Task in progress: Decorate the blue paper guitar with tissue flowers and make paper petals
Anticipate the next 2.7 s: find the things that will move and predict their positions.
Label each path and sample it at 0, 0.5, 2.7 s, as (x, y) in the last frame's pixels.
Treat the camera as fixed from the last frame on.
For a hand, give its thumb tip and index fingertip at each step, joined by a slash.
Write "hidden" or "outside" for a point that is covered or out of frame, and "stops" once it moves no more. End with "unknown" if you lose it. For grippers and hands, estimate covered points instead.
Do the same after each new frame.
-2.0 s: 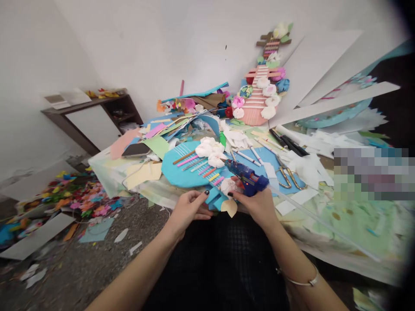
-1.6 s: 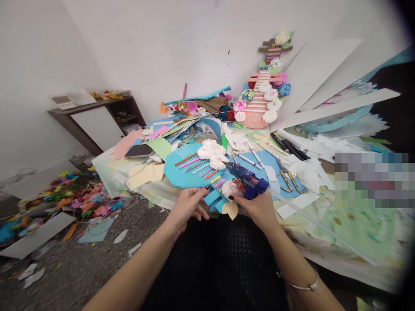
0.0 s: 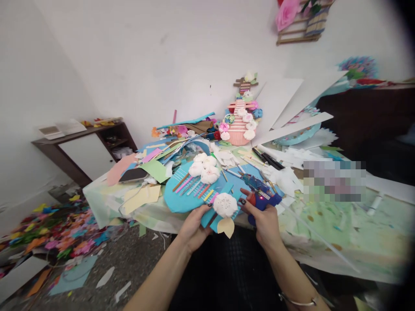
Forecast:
blue paper guitar with white tissue flowers: (196, 188) (213, 169) (205, 173)
blue hot glue gun: (261, 194) (290, 209) (306, 275)
left hand: (213, 206)/(215, 201) (228, 204)/(232, 197) (225, 227)/(220, 225)
right hand: (244, 199)/(246, 197) (260, 208)/(270, 207) (262, 249)/(262, 239)

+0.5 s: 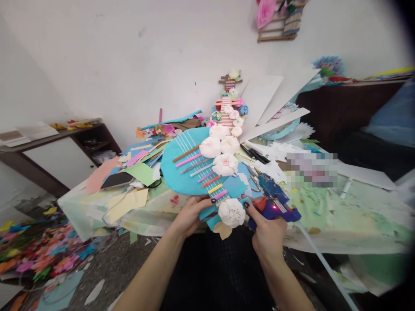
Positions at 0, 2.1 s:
blue paper guitar with white tissue flowers: (200, 168) (193, 173)
blue hot glue gun: (274, 200) (290, 260)
left hand: (217, 201)/(220, 194) (215, 224)/(210, 223)
right hand: (247, 202)/(256, 201) (250, 241)/(250, 231)

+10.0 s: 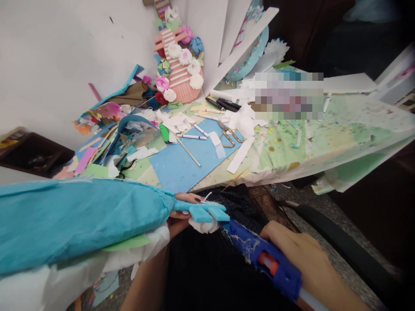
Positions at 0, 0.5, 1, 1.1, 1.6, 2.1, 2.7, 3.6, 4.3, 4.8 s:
blue paper guitar with white tissue flowers: hidden hidden hidden (107, 192) (93, 143) (149, 137) (139, 132) (140, 117) (124, 131) (125, 131)
blue hot glue gun: (263, 257) (268, 261) (271, 271) (281, 265) outside (364, 109) hidden hidden hidden hidden
thin wooden stick: (189, 151) (189, 151) (189, 151) (189, 151) (189, 151) (189, 151) (186, 155) (207, 40) (174, 75) (182, 85)
right hand: (263, 248)/(267, 257) (265, 252)/(272, 260) (296, 295)/(274, 249) (307, 289)/(280, 250) (393, 133)/outside (356, 98)/(394, 94) (192, 154)/(198, 154) (223, 51)/(219, 50) (200, 94)/(196, 90) (202, 103)/(194, 96)

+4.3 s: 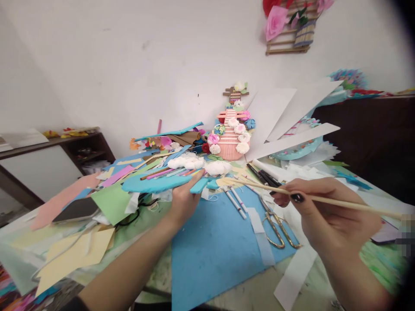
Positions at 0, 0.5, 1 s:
thin wooden stick: (318, 199) (314, 206) (316, 215)
right hand: (293, 195)/(292, 192) (285, 201)/(283, 194) (284, 207)/(279, 199)

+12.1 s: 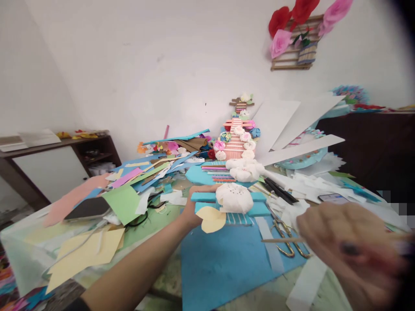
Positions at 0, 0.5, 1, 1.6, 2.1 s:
blue paper guitar with white tissue flowers: hidden (220, 174) (195, 169) (198, 169) (190, 167)
thin wooden stick: (337, 238) (329, 191) hidden hidden hidden
right hand: (375, 259)/(331, 252) (322, 174)/(310, 173) (257, 223)/(253, 189) (246, 227)/(242, 205) (244, 230)/(241, 199)

